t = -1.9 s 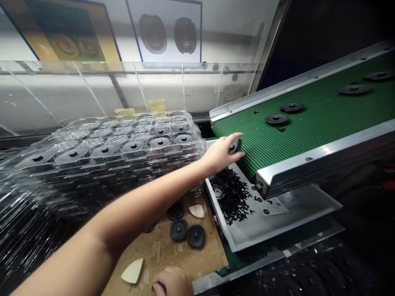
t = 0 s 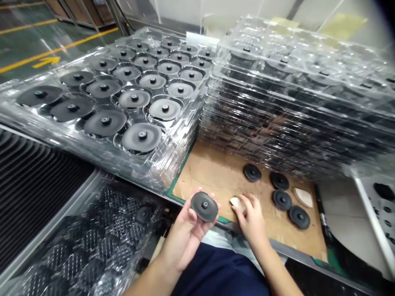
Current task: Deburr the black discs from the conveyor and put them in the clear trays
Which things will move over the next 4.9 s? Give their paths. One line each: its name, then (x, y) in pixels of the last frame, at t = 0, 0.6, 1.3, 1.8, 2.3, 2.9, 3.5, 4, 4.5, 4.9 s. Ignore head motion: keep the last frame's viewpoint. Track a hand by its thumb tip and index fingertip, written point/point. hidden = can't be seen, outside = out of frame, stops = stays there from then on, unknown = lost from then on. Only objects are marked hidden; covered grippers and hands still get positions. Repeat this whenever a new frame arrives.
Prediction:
black plastic disc: (204, 206) (221, 201) (266, 219) (273, 226) (280, 233) (267, 222) (271, 238) (291, 241) (298, 256) (294, 240)
cream wedge-shaped pad: (236, 202) (221, 215) (273, 228) (261, 216) (255, 211) (253, 220) (282, 229) (289, 224) (295, 219) (293, 224)
left hand: (196, 209)/(201, 192) (227, 207)/(226, 187) (276, 235)/(261, 197) unknown
right hand: (235, 205)/(235, 199) (224, 210)/(214, 199) (283, 235)/(270, 223) (300, 226)/(273, 218) (257, 215)/(254, 202) (256, 217)/(248, 213) (295, 237)/(273, 225) (318, 240)/(299, 229) (317, 230)/(295, 220) (255, 226)/(245, 217)

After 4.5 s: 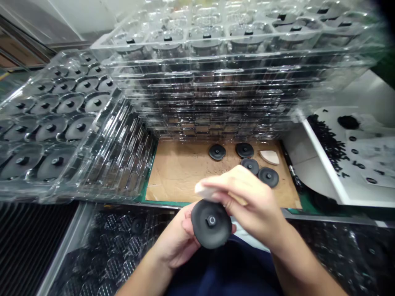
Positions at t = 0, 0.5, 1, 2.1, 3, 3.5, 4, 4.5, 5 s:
black plastic disc: (211, 223) (208, 210) (213, 212) (206, 256) (194, 213) (187, 198) (184, 194) (196, 208) (207, 217)
cream wedge-shaped pad: (205, 191) (210, 195) (215, 199) (181, 228) (211, 205) (219, 198) (185, 207) (217, 187) (215, 192)
left hand: (201, 223)/(222, 206) (190, 213)/(214, 192) (210, 212)/(213, 190) (214, 228)/(215, 213) (197, 201)/(207, 191) (171, 208)/(190, 181) (178, 210)/(185, 179) (180, 217)/(206, 184) (208, 206)/(220, 193)
right hand: (216, 195)/(199, 193) (223, 203)/(216, 197) (228, 202)/(216, 192) (197, 220)/(179, 231) (186, 198)/(176, 206) (216, 198)/(213, 195) (195, 213)/(180, 209) (216, 186)/(214, 182) (216, 191)/(211, 186)

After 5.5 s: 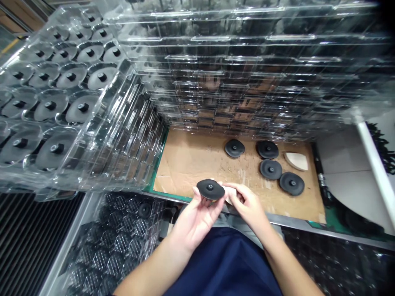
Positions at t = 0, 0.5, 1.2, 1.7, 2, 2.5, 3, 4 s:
black plastic disc: (210, 189) (207, 194) (205, 195) (202, 189) (199, 190) (204, 205) (201, 210) (205, 202)
cream wedge-shaped pad: (229, 192) (218, 204) (213, 220) (229, 187) (235, 194) (231, 192) (227, 216) (233, 196)
left hand: (197, 185)/(212, 182) (202, 198)/(205, 178) (200, 201)/(202, 178) (195, 193)/(196, 172) (195, 200)/(194, 172) (195, 209)/(197, 180) (192, 214)/(205, 184) (208, 218)/(195, 180)
right hand: (229, 192)/(223, 187) (228, 202)/(217, 196) (225, 200)/(213, 200) (226, 190)/(229, 181) (230, 206)/(222, 194) (230, 211)/(216, 205) (236, 219)/(218, 215) (228, 222)/(217, 212)

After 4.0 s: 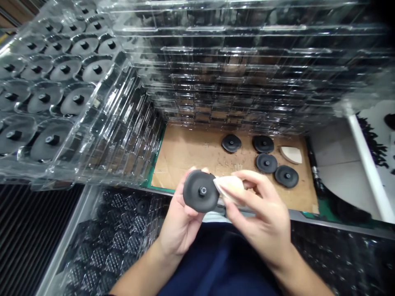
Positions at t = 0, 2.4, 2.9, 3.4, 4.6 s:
black plastic disc: (201, 192) (215, 213) (216, 220) (217, 227) (218, 227)
cream wedge-shaped pad: (229, 186) (225, 186) (227, 204) hidden (222, 177)
left hand: (204, 206)/(192, 172) (206, 217)/(224, 189) unknown
right hand: (224, 211)/(213, 202) (232, 183)/(223, 178) (239, 210)/(210, 211) (232, 209)/(205, 207) (230, 236)/(224, 220)

